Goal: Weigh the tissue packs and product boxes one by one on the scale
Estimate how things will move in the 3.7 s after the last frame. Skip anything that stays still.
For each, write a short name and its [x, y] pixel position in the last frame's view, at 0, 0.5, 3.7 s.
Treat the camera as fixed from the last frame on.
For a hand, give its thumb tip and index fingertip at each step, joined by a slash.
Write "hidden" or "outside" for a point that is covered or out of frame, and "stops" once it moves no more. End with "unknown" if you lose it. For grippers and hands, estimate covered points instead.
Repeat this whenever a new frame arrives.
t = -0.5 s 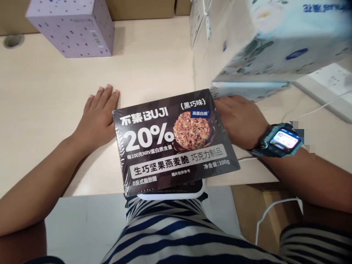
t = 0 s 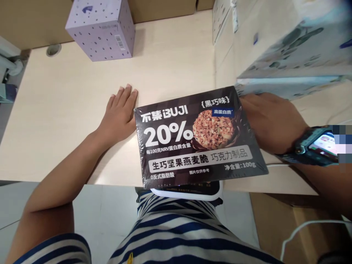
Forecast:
left hand: [150, 112]/[136, 91] [151, 111]/[136, 90] outside
right hand: [227, 117]/[225, 119] [229, 116]/[225, 119] [74, 100]/[19, 71]

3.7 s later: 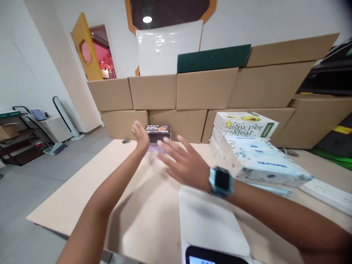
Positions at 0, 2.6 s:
blue floral Manhua tissue pack: [268, 167] [282, 168]
left hand: [149, 122]/[146, 122] [251, 156]/[229, 154]
right hand: [169, 169]/[158, 156] outside/[304, 159]

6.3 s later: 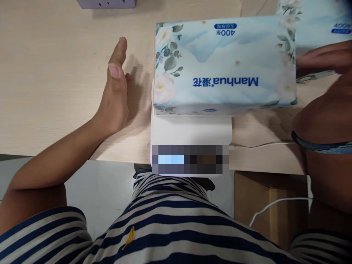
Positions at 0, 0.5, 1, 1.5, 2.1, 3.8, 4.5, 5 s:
blue floral Manhua tissue pack: [224, 66] [210, 80] [98, 33] [85, 26] outside stops
blue floral Manhua tissue pack: [322, 29] [322, 29] [322, 29] [322, 29] [322, 29] [322, 29] [323, 18] [211, 102]
left hand: [99, 86]/[122, 40] [156, 140]/[149, 99] [62, 61]/[46, 72] [33, 39]/[48, 80] [51, 46]/[47, 79] [32, 38]/[29, 69] unknown

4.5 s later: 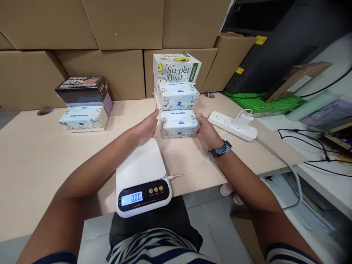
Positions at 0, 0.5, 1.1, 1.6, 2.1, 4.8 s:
blue floral Manhua tissue pack: [179, 123] [145, 156] [152, 150] [155, 147] [153, 147] [152, 145]
left hand: [165, 105]/[173, 115] [96, 138]/[133, 146] unknown
right hand: [201, 110]/[185, 116] [185, 140]/[169, 140] [166, 148]/[157, 140] [168, 156]/[158, 143] [169, 155]/[156, 143] [171, 159]/[159, 146]

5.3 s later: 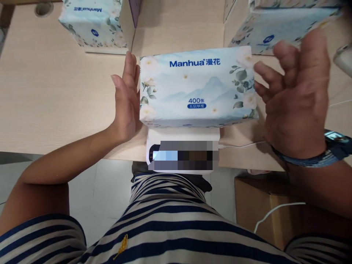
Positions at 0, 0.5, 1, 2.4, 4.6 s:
blue floral Manhua tissue pack: [198, 87] [198, 87] [198, 87] outside outside
blue floral Manhua tissue pack: [291, 4] [291, 4] [291, 4] [291, 4] [185, 83]
right hand: [302, 94]/[309, 31] outside/[347, 14] [313, 84]/[336, 31] [85, 15]/outside unknown

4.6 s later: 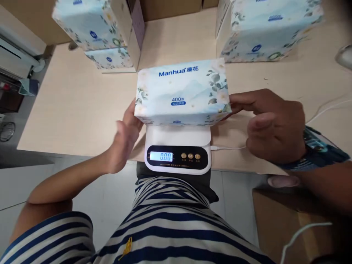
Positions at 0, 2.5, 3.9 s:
blue floral Manhua tissue pack: [181, 93] [191, 97] [109, 82]

